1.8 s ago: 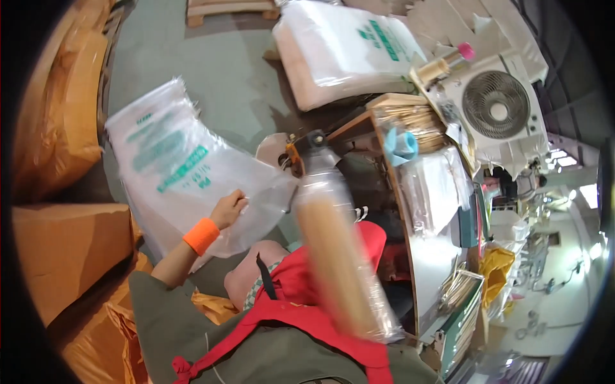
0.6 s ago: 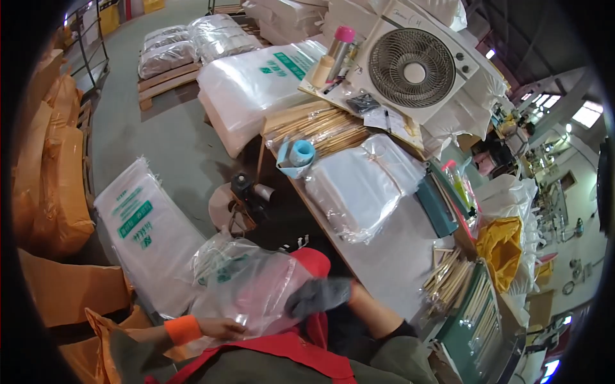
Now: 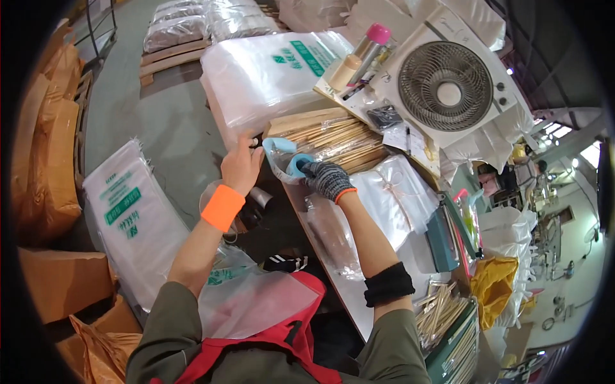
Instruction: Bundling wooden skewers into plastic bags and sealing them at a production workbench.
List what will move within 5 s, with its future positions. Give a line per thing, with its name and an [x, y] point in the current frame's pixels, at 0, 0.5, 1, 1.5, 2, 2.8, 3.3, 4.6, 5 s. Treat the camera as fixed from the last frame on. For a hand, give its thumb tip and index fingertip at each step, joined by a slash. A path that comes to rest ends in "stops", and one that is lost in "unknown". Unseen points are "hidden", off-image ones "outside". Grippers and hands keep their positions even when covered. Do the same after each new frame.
large translucent bag with green print: [250, 296] [250, 296] [250, 296] [248, 301] [266, 293] stops
blue label roll: [302, 165] [299, 175] [309, 169] [309, 169] [301, 172] [334, 185] stops
blue label backing strip: [275, 156] [280, 152] [268, 182] [268, 180] [265, 164] [360, 38] [518, 291] hidden hidden
left hand: [262, 154]/[258, 145] [283, 194]/[282, 174] [190, 229]/[190, 225] [229, 315]/[234, 301] [290, 190]/[287, 182] [355, 34]/[344, 26] [506, 288]/[507, 286] [353, 359]/[368, 362] [365, 327]/[372, 331]
right hand: [303, 180]/[303, 170] [294, 190]/[300, 184] [316, 184]/[317, 172] [314, 183]/[318, 170] [300, 188]/[306, 181] [389, 344]/[398, 342] [389, 348]/[403, 350] [461, 360]/[467, 363] [449, 335]/[453, 336]

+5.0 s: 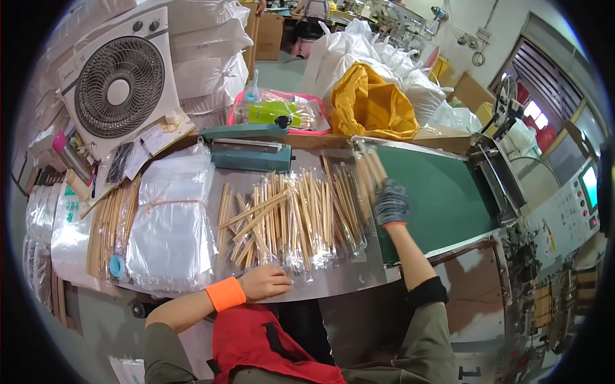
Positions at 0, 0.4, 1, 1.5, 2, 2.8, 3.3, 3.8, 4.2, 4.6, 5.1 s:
bundle of wrapped wooden skewers: [293, 221] [297, 221] [262, 218] [263, 300] [275, 336] [282, 331] [268, 333] [270, 324] [257, 319] [275, 234] [255, 262]
small clear plastic bag: hidden hidden hidden hidden hidden [236, 238] [224, 259] [265, 286] [254, 299] [267, 218] [252, 252]
left hand: [280, 292]/[290, 287] [253, 221]/[241, 219] [236, 205]/[231, 203] [261, 322]/[236, 292] [282, 326]/[264, 296] [220, 259]/[222, 263] [239, 301]/[239, 301] [252, 325]/[244, 319] [247, 350]/[246, 349] [180, 219]/[189, 216] [221, 236]/[219, 228]
right hand: [378, 189]/[386, 183] [348, 167]/[360, 175] [277, 191]/[278, 197] [273, 318]/[286, 289] [265, 307]/[259, 277] [282, 296]/[272, 294] [242, 296]/[239, 281] [295, 334]/[292, 321] [284, 354]/[290, 351] [352, 252]/[335, 242] [258, 267]/[260, 228]

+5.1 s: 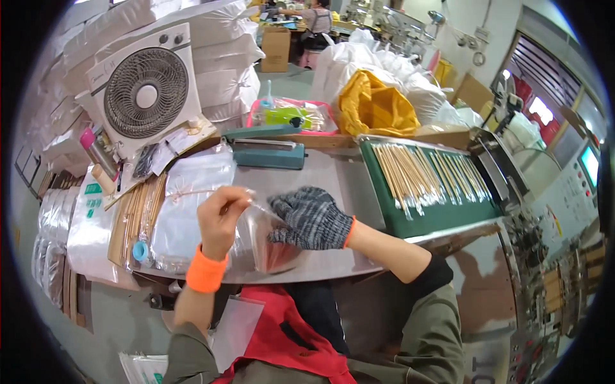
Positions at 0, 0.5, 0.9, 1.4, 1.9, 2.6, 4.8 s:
large translucent bag with green print: [235, 331] [235, 331] [235, 331] [221, 347] [254, 336] [248, 338] [231, 329]
bundle of wrapped wooden skewers: [272, 240] [274, 219] [266, 199] [277, 180] [273, 247] [242, 365] hidden
small clear plastic bag: [269, 233] [275, 208] [267, 194] [277, 176] [277, 250] [249, 361] hidden
teal heat sealer: [267, 150] [264, 144] [258, 144] [272, 136] [266, 150] stops
left hand: [246, 205]/[245, 198] [267, 184]/[269, 182] [253, 165]/[252, 163] [233, 375]/[229, 378] [255, 346]/[258, 350] [198, 381]/[198, 381] unknown
right hand: [276, 235]/[278, 203] [285, 113]/[287, 106] [288, 140]/[288, 132] [301, 132]/[306, 119] [285, 246]/[267, 249] [225, 342]/[220, 340] unknown

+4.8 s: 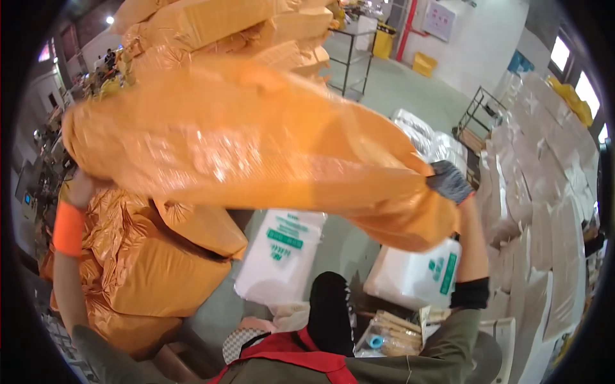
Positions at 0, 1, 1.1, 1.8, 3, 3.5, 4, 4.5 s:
full orange woven sack: [259, 144] outside outside hidden hidden hidden hidden hidden
left hand: [104, 164]/[100, 135] [170, 49]/[174, 47] [172, 40]/[175, 38] [277, 37]/[279, 39] [269, 372]/[265, 382] [314, 358]/[313, 359] [293, 344]/[296, 343] [304, 350]/[305, 347]

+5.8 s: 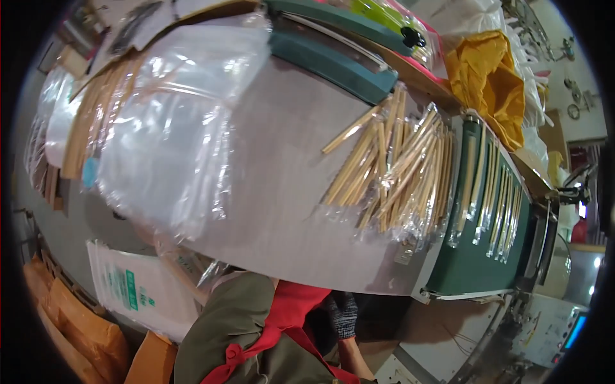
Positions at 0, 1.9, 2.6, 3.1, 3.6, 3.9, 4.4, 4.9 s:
large translucent bag with green print: [192, 264] [173, 350] [166, 321] stops
second bundle of wrapped wooden skewers: [394, 173] [355, 147] [355, 164] [365, 174] [323, 152] [313, 150] [289, 146] [285, 179]
left hand: [309, 230]/[311, 218] [208, 353]/[216, 349] [350, 194]/[342, 167] [386, 164]/[365, 119] [320, 118]/[301, 101] [327, 122]/[311, 106] [286, 125]/[275, 113] [292, 177]/[274, 152]
right hand: [329, 299]/[334, 290] [381, 179]/[406, 168] [377, 187]/[393, 176] [412, 145]/[426, 148] [360, 104]/[348, 102] [337, 131]/[349, 123] [293, 132]/[317, 100] [296, 159]/[297, 140]

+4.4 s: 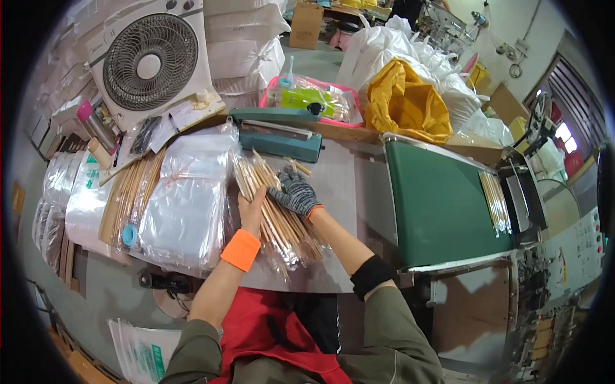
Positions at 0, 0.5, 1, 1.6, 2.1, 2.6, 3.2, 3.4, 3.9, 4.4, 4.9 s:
second bundle of wrapped wooden skewers: [274, 211] [276, 234] [283, 197] [290, 307] [290, 184] [276, 258] [281, 330] [289, 329] [280, 328] [279, 324] [290, 322]
second small clear plastic bag: hidden hidden hidden hidden hidden hidden hidden hidden [198, 221] [243, 252] [294, 290]
left hand: [263, 189]/[255, 185] [272, 217]/[260, 208] [278, 166]/[278, 163] [287, 315]/[279, 291] [290, 168]/[285, 160] [274, 250]/[261, 229] [289, 324]/[281, 290] [307, 310]/[278, 284] [179, 227]/[176, 228] [248, 270]/[250, 269] [257, 335]/[254, 324]
right hand: [269, 193]/[280, 171] [274, 208]/[274, 200] [284, 165]/[282, 165] [292, 312]/[298, 293] [295, 163]/[297, 162] [279, 242]/[283, 229] [287, 302]/[285, 270] [279, 293]/[273, 277] [283, 287]/[275, 281] [265, 294]/[258, 274] [318, 351]/[319, 331]

